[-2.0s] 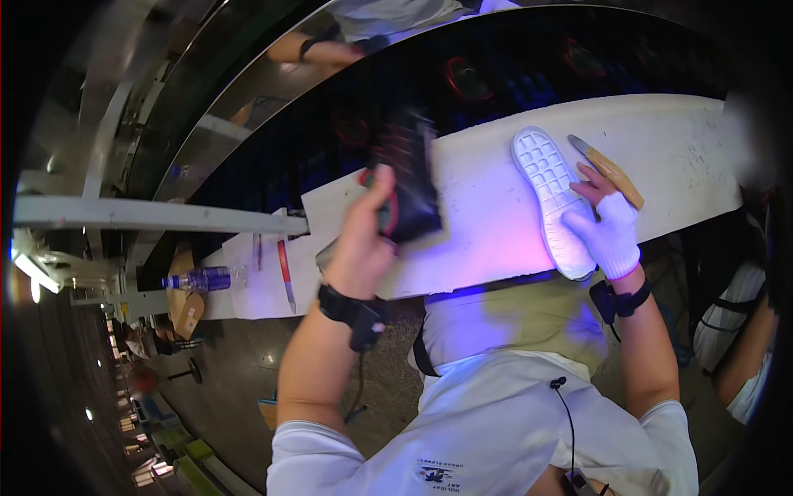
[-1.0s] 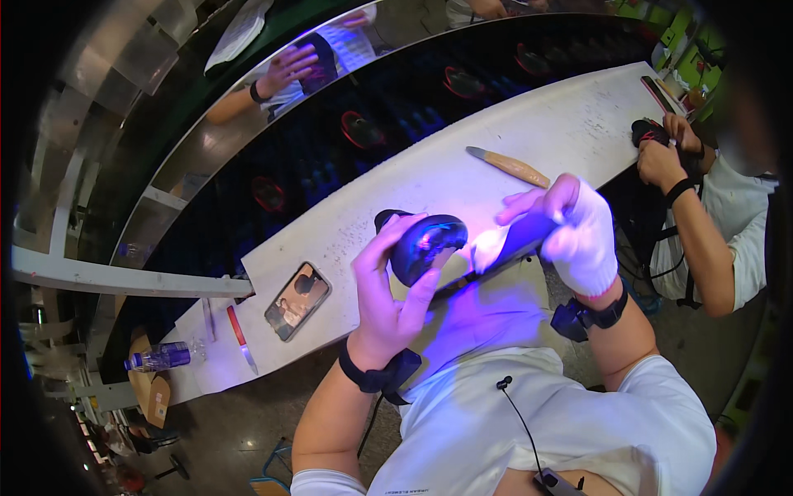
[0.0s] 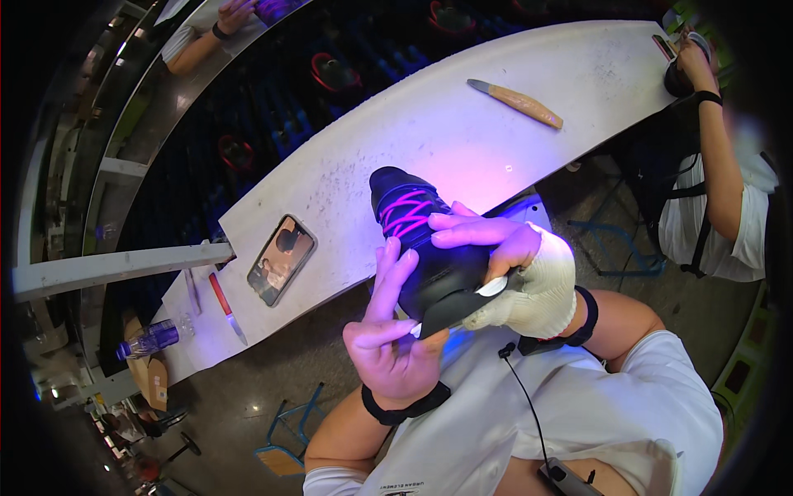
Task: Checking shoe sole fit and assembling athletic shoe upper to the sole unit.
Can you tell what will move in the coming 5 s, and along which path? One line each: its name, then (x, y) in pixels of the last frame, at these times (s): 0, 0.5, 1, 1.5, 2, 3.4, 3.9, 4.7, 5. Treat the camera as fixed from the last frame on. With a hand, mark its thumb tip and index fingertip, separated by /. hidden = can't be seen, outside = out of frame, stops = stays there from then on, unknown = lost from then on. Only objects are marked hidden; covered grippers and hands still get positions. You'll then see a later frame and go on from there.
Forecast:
black shoe upper with pink laces: (421, 242) (404, 245) (374, 256) (355, 259) (351, 269) (491, 180) (469, 190) (363, 164) (366, 146)
white and black shoe sole: (458, 306) (439, 309) (388, 324) (371, 302) (376, 294) (513, 211) (483, 222) (416, 119) (393, 124)
left hand: (457, 337)/(412, 319) (425, 338)/(399, 282) (419, 343)/(368, 283) (350, 343)/(316, 298) (373, 315)/(315, 254) (480, 232)/(463, 205) (455, 238)/(434, 207) (393, 187)/(358, 142) (411, 168)/(360, 133)
right hand: (463, 330)/(492, 290) (436, 324)/(455, 290) (425, 312)/(429, 274) (407, 291)/(428, 246) (395, 266)/(380, 251) (554, 191)/(543, 170) (527, 223)/(522, 192) (399, 54)/(370, 64) (353, 98)/(340, 97)

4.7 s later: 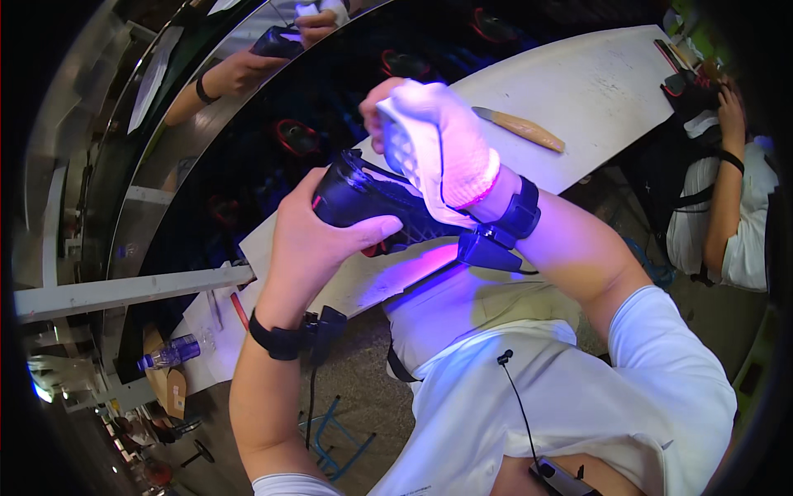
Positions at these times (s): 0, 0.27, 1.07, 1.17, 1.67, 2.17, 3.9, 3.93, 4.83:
black shoe upper with pink laces: (369, 202) (371, 187) (498, 280) (460, 259) (398, 235) hidden hidden hidden hidden
white and black shoe sole: (415, 161) (395, 166) (530, 288) (496, 307) (436, 279) hidden hidden hidden hidden
black shoe upper with pink laces: hidden hidden hidden hidden (174, 241) (217, 217) (396, 167) (393, 170) (432, 254)
white and black shoe sole: hidden hidden hidden hidden hidden hidden (525, 193) (523, 194) (465, 289)
left hand: (397, 225)/(364, 181) (413, 206)/(366, 172) (469, 288)/(482, 230) (444, 335)/(454, 229) (385, 308)/(316, 222) (245, 194)/(216, 203) (439, 163)/(408, 161) (439, 159)/(409, 159) (454, 329)/(423, 302)
right hand: (396, 99)/(370, 109) (356, 146)/(345, 142) (528, 331)/(491, 237) (492, 337)/(487, 215) (465, 240)/(447, 204) unknown

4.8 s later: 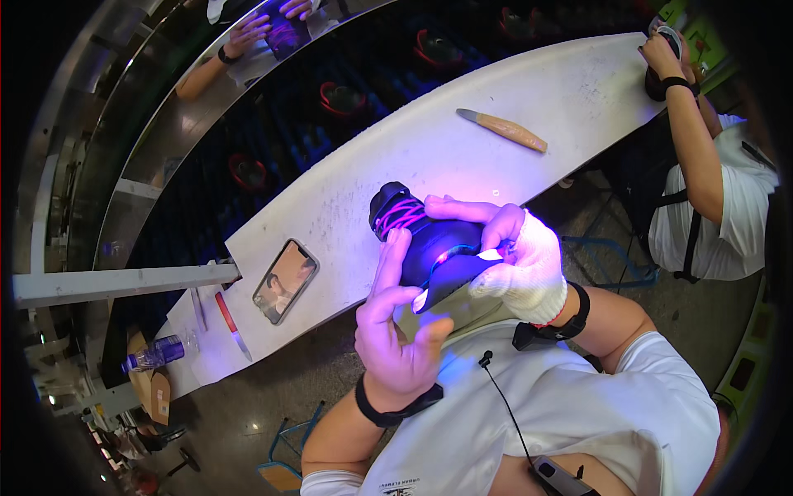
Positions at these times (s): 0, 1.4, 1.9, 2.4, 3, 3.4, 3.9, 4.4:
black shoe upper with pink laces: (424, 236) (366, 277) (345, 289) (347, 291) (416, 244) (456, 216) (496, 194) (464, 175)
white and black shoe sole: (454, 275) (384, 335) (359, 337) (372, 314) (469, 280) (489, 259) (510, 228) (466, 218)
left hand: (444, 314)/(413, 290) (404, 363)/(358, 296) (349, 363)/(319, 323) (367, 321)/(311, 280) (451, 295)/(431, 262) (475, 273)/(458, 265) (472, 251)/(459, 224) (422, 262)/(397, 198)
right hand: (471, 289)/(488, 254) (414, 318)/(410, 292) (391, 285)/(384, 263) (381, 293)/(379, 286) (494, 329)/(471, 235) (497, 288)/(485, 213) (537, 230)/(537, 202) (520, 193)/(513, 184)

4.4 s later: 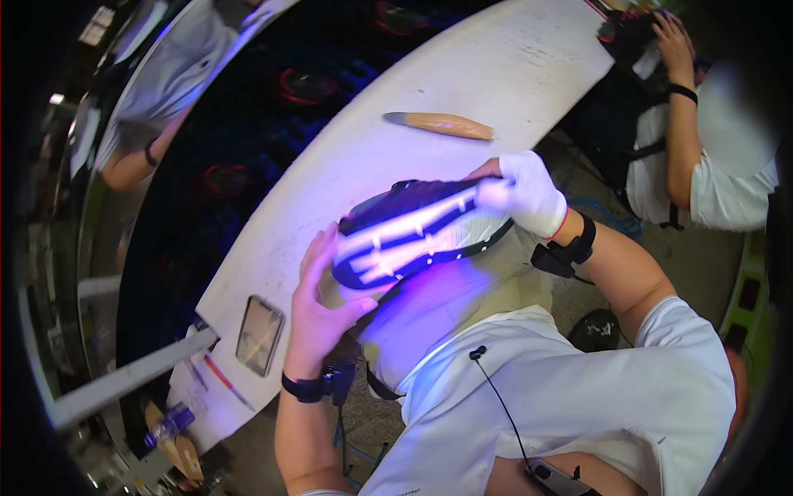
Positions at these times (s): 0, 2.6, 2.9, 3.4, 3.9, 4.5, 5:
black shoe upper with pink laces: hidden (160, 297) (172, 287) (164, 272) (306, 277) (292, 323) (341, 371)
white and black shoe sole: hidden (89, 166) (80, 197) (73, 202) outside (475, 202) (408, 337)
left hand: (381, 297)/(340, 236) (263, 302)/(219, 287) (178, 261)/(160, 275) (166, 249)/(170, 254) (300, 272)/(290, 257) (374, 273)/(320, 230) (387, 360)/(362, 359)

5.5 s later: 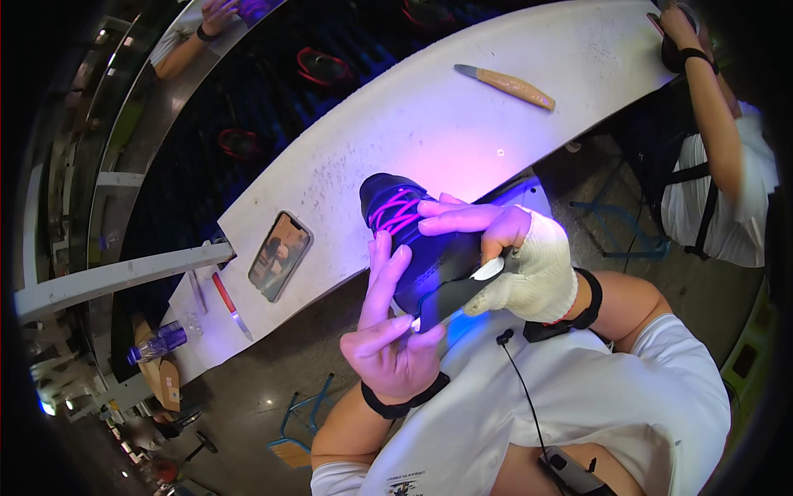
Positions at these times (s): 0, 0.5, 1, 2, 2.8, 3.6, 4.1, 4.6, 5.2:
black shoe upper with pink laces: (419, 242) (415, 237) (369, 245) (341, 265) (413, 199) (450, 160) (328, 209) (322, 166) (546, 102)
white and black shoe sole: (456, 295) (446, 306) (381, 317) (379, 294) (492, 242) (479, 205) (462, 123) (392, 144) (509, 145)
left hand: (448, 333)/(406, 316) (410, 345)/(379, 292) (411, 349)/(354, 288) (372, 303)/(308, 258) (473, 255)/(450, 251) (431, 234)/(408, 188) (466, 221)/(398, 134) (391, 180)/(342, 144) (515, 231)/(467, 135)
right hand: (465, 320)/(494, 269) (451, 332)/(450, 279) (409, 302)/(414, 268) (382, 270)/(367, 254) (490, 279)/(469, 184) (530, 190)/(525, 149) (417, 148)/(393, 133) (305, 117)/(302, 119) (538, 149)/(443, 84)

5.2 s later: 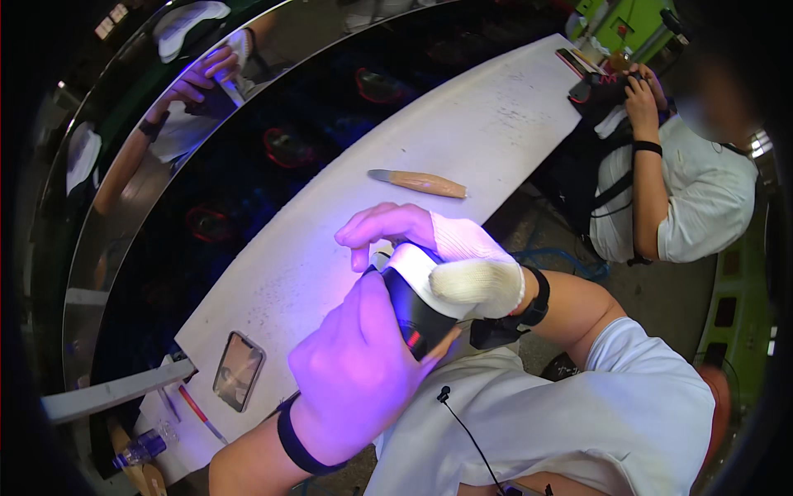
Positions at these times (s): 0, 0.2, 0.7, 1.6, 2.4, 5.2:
black shoe upper with pink laces: (415, 316) (434, 332) (332, 352) (320, 334) (309, 328) hidden
white and black shoe sole: (419, 270) (448, 294) (369, 363) (347, 351) (346, 339) hidden
left hand: (438, 335)/(380, 273) (437, 334)/(409, 303) (346, 399)/(308, 368) (333, 370)/(286, 364) (314, 359)/(274, 361) (365, 277)/(321, 252)
right hand: (429, 311)/(350, 239) (460, 327)/(397, 286) (392, 351)/(342, 299) (364, 344)/(339, 281) (368, 322)/(346, 278) (502, 248)/(486, 222)

